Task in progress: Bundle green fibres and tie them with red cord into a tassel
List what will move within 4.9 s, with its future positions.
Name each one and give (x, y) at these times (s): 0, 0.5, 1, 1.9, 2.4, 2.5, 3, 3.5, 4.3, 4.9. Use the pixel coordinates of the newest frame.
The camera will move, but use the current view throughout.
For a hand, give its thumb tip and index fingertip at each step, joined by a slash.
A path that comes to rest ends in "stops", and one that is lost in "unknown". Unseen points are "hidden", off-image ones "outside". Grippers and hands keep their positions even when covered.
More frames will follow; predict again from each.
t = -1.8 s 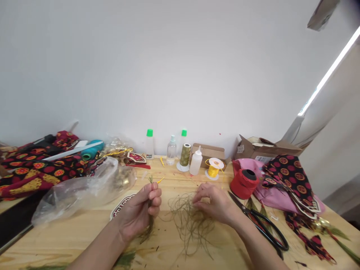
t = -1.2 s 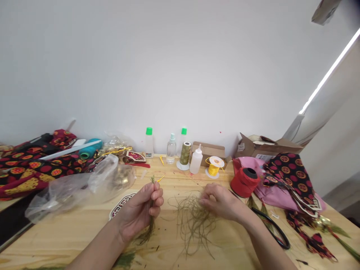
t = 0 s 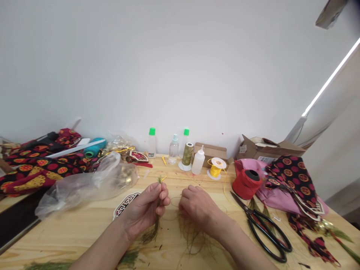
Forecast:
bundle of green fibres: (157, 216) (158, 214) (162, 215) (171, 215) stops
tangle of loose green fibres: (195, 229) (200, 225) (203, 223) (200, 226) stops
left hand: (163, 188)/(162, 190) (163, 188)/(162, 188) (169, 187)/(169, 189) (179, 191)/(179, 192) (179, 191)/(182, 190) (179, 190)/(183, 188) (180, 191)/(180, 200) (179, 191)/(179, 198) (181, 190)/(181, 196) (183, 192)/(183, 201)
right hand: (183, 209)/(183, 210) (207, 208)/(208, 214) (203, 185)/(204, 193) (192, 191)/(195, 185) (184, 202)/(185, 194) (183, 202)/(184, 194) (182, 204)/(180, 207) (181, 208)/(178, 212) (182, 201)/(178, 192) (183, 200)/(179, 209)

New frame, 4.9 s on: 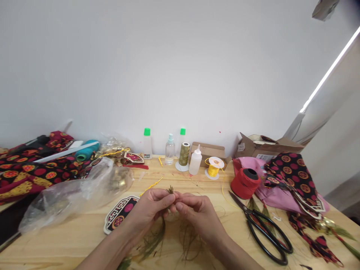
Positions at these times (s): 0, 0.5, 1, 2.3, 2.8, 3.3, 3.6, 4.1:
bundle of green fibres: (163, 222) (163, 218) (167, 219) (167, 221) (159, 202) (146, 208) (145, 208) (142, 207)
left hand: (177, 195)/(178, 205) (174, 191)/(176, 200) (180, 196)/(184, 195) (183, 199)/(185, 211) (138, 173)/(135, 169) (144, 177)/(136, 176) (144, 177)/(135, 177) (142, 179)/(132, 176)
right hand: (177, 204)/(173, 214) (179, 201)/(175, 205) (180, 200)/(176, 205) (185, 194)/(179, 189) (176, 226)/(170, 234) (172, 224)/(172, 223) (170, 215)/(171, 215) (171, 216)/(169, 218)

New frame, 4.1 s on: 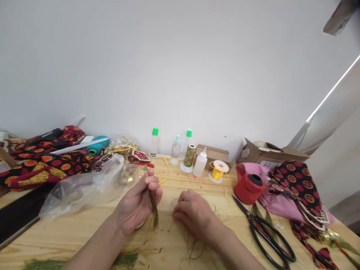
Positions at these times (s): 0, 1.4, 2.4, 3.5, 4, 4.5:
bundle of green fibres: (153, 202) (175, 208) (175, 208) (173, 216) (171, 200) (152, 213)
tangle of loose green fibres: (195, 238) (199, 233) (199, 233) (199, 233) (199, 233) (204, 226)
left hand: (153, 177)/(146, 172) (181, 186)/(185, 186) (188, 189)/(190, 187) (186, 194)/(192, 193) (168, 180)/(171, 177) (156, 182)/(148, 182)
right hand: (177, 214)/(175, 216) (190, 190)/(190, 198) (185, 194)/(180, 190) (184, 197)/(188, 214) (175, 216)/(177, 232) (206, 214)/(206, 216)

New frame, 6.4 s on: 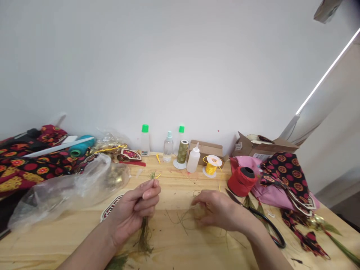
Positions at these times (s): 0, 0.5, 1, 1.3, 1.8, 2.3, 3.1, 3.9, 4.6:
tangle of loose green fibres: (200, 221) (203, 221) (201, 219) (200, 220) (201, 220) (201, 217) hidden (208, 207) (208, 207)
left hand: (154, 184)/(149, 186) (154, 185)/(152, 185) (155, 184)/(152, 186) (154, 185)/(153, 186) (155, 184)/(154, 186) (155, 184)/(154, 187) (155, 184)/(156, 188) (156, 184)/(157, 189) (156, 184)/(159, 189)
right hand: (202, 224)/(196, 209) (206, 211)/(204, 216) (199, 221)/(195, 224) (199, 224)/(196, 228) (199, 217)/(195, 218) (196, 218)/(194, 225) (187, 211)/(185, 212) (183, 214)/(182, 218) (190, 217)/(187, 220)

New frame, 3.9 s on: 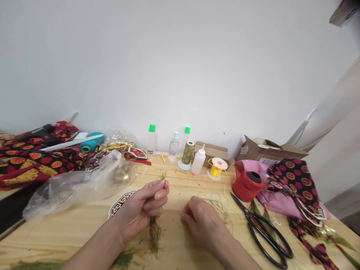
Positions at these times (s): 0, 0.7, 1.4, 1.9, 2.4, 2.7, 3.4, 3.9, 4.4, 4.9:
bundle of green fibres: (154, 220) (154, 220) (154, 220) (154, 220) (157, 215) (170, 217) (175, 220) (175, 222) (175, 225) (170, 214)
left hand: (164, 183)/(165, 188) (164, 183)/(167, 188) (165, 184)/(167, 189) (166, 184)/(167, 189) (174, 185)/(176, 189) (185, 193)/(189, 196) (188, 196)/(195, 197) (190, 197)/(196, 201) (193, 203)/(195, 217) (179, 186)/(182, 187)
right hand: (188, 215)/(186, 219) (195, 218)/(191, 221) (193, 217)/(189, 220) (195, 215)/(189, 220) (196, 202)/(196, 208) (193, 199)/(192, 205) (190, 200)/(188, 206) (191, 194)/(187, 192) (190, 194)/(189, 202) (178, 207)/(167, 215)

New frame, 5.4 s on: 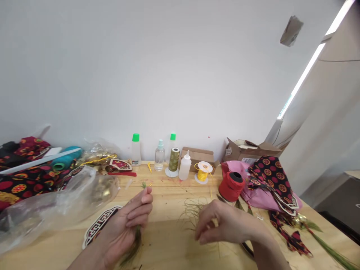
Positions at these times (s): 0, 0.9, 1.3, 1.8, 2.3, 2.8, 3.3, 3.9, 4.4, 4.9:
bundle of green fibres: (138, 230) (140, 235) (140, 236) (139, 235) (150, 230) (152, 229) (151, 228) (151, 229) stops
left hand: (143, 194)/(144, 191) (151, 196)/(154, 194) (152, 195)/(155, 195) (153, 195)/(155, 195) (163, 198)/(166, 199) (163, 197)/(168, 199) (157, 197)/(165, 196) (161, 197)/(169, 197) (163, 199)/(172, 201) (164, 200)/(170, 205)
right hand: (202, 249)/(195, 247) (180, 224)/(183, 224) (182, 223)/(187, 224) (185, 220)/(188, 222) (173, 203)/(171, 208) (166, 199)/(165, 205) (163, 199)/(157, 205) (166, 193)/(164, 194) (167, 194)/(166, 199) (171, 188)/(170, 195)

